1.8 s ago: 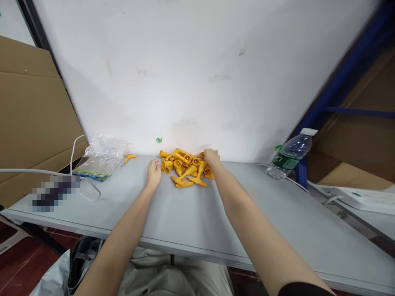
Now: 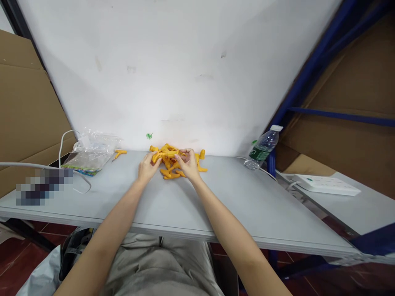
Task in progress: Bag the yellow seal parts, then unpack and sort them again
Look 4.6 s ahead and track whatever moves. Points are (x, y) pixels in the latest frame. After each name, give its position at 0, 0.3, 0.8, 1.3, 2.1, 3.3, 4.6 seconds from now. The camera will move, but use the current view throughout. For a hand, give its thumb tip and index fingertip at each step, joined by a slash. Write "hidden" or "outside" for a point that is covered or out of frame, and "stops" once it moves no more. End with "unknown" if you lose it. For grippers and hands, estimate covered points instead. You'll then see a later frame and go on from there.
yellow cone sleeve: (172, 154) (171, 154) (173, 155) (173, 157) (174, 158) (178, 158) (214, 161)
yellow T-handle corkscrew: (157, 156) (156, 157) (156, 157) (157, 157) (156, 158) (152, 158) (137, 153)
left hand: (158, 159)/(157, 153) (158, 159)/(158, 150) (157, 158)/(158, 151) (157, 159)/(159, 151) (157, 159)/(158, 152) (154, 159)/(155, 152) (144, 157)/(141, 152)
right hand: (176, 155)/(180, 152) (173, 158)/(172, 149) (175, 156)/(174, 152) (177, 157)/(174, 155) (176, 161)/(175, 154) (181, 162)/(180, 155) (210, 165)/(210, 164)

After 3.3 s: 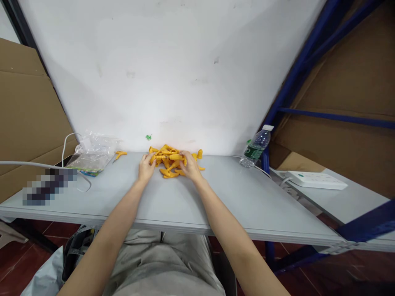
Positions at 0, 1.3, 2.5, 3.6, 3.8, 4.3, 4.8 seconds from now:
yellow cone sleeve: (177, 157) (211, 160) (206, 154) stops
yellow T-handle corkscrew: (152, 158) (138, 154) (133, 155) (123, 154) (119, 156) stops
yellow T-handle corkscrew: (201, 169) (201, 169) (201, 169) (201, 169) (201, 169) (196, 167) (197, 156)
left hand: (154, 159)/(155, 153) (144, 157)/(141, 153) (139, 162)/(139, 157) (128, 161)/(129, 157) (137, 153)/(137, 149) (147, 161)/(149, 155) (151, 158)/(154, 154)
right hand: (180, 162)/(178, 155) (208, 164)/(208, 163) (208, 162)/(207, 160) (197, 164)/(197, 166) (195, 165)/(196, 166) (195, 165)/(196, 167) (193, 153)/(194, 158)

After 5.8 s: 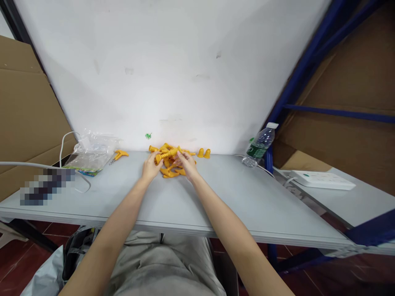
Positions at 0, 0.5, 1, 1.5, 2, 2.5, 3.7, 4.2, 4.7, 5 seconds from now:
yellow cone sleeve: (172, 152) (174, 154) (174, 157) (189, 152) (213, 161) (216, 159) (214, 154) stops
yellow T-handle corkscrew: (159, 158) (157, 156) (157, 157) (153, 154) (151, 155) (150, 153) (139, 155) (136, 150) (123, 152) (124, 153)
left hand: (161, 160)/(161, 153) (158, 157)/(159, 150) (158, 158)/(160, 150) (155, 156)/(155, 149) (154, 155)/(152, 152) (153, 155)/(153, 155) (139, 155)/(139, 153) (138, 154)/(139, 153) (124, 158)/(126, 155) (127, 161)/(125, 155)
right hand: (176, 151)/(176, 156) (177, 154)/(179, 154) (177, 155)/(177, 156) (188, 156)/(187, 150) (211, 164)/(215, 162) (211, 164)/(211, 162) (208, 161)/(210, 159) (205, 165)/(205, 163) (205, 165)/(204, 164) (198, 162)/(195, 158)

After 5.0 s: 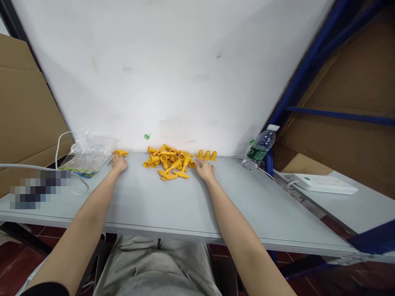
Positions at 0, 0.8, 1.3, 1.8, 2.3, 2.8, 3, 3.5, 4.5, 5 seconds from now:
yellow cone sleeve: (192, 164) (195, 163) (196, 150) (173, 156) (172, 159) (174, 159) (174, 159) (201, 154) (213, 163) (202, 163)
yellow T-handle corkscrew: hidden hidden (189, 139) (158, 156) (157, 162) (157, 162) (157, 163) (151, 158) (137, 159) (137, 157)
left hand: (125, 162)/(123, 156) (124, 162)/(124, 158) (139, 151)/(141, 144) (156, 160)/(159, 151) (158, 162)/(160, 155) (160, 165)/(160, 158) (159, 165)/(159, 158) (154, 161)/(152, 156) (143, 153)/(141, 156) unknown
right hand: (197, 163)/(194, 160) (193, 165)/(196, 162) (195, 156)/(198, 148) (177, 161)/(171, 154) (176, 162)/(172, 157) (179, 161)/(174, 156) (175, 162)/(171, 156) (199, 154)/(201, 151) (211, 166)/(209, 165) (200, 166)/(200, 163)

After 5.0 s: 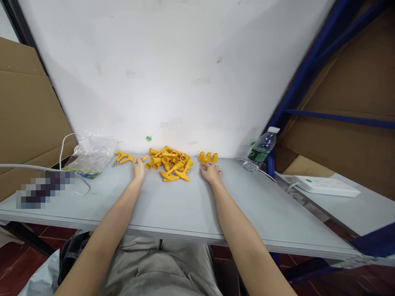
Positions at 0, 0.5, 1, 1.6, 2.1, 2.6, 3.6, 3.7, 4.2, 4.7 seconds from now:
yellow cone sleeve: (203, 164) (196, 157) (195, 155) stops
yellow T-handle corkscrew: (139, 158) (139, 157) (139, 155) (126, 154) stops
yellow cone sleeve: hidden hidden hidden hidden hidden (185, 160) (191, 157) (193, 154) (167, 162) (165, 166)
yellow T-handle corkscrew: hidden hidden hidden hidden hidden hidden (185, 150) (185, 147) (152, 156) (152, 154)
right hand: (201, 167)/(201, 165) (194, 165)/(193, 161) (195, 164)/(194, 160) (194, 167)/(194, 163) (194, 165)/(190, 157) (185, 164)/(182, 158) (192, 156)/(192, 153) (193, 153)/(194, 151) (173, 161)/(170, 158) (164, 168)/(162, 168)

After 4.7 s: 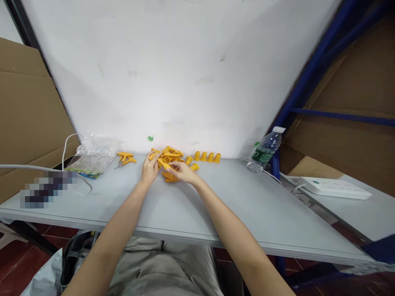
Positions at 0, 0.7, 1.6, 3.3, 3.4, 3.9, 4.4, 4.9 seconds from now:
yellow cone sleeve: (167, 166) (172, 163) (172, 163) (200, 161) (200, 160) stops
yellow T-handle corkscrew: (154, 155) (159, 162) (161, 164) (149, 156) (148, 157) (139, 154) (130, 152) (127, 154)
left hand: (155, 160)/(162, 153) (159, 163)/(163, 157) (162, 166)/(163, 159) (151, 156)/(149, 156) (151, 155)/(148, 156) unknown
right hand: (166, 169)/(164, 169) (173, 165)/(169, 160) (176, 165)/(174, 161) (202, 167)/(198, 166) stops

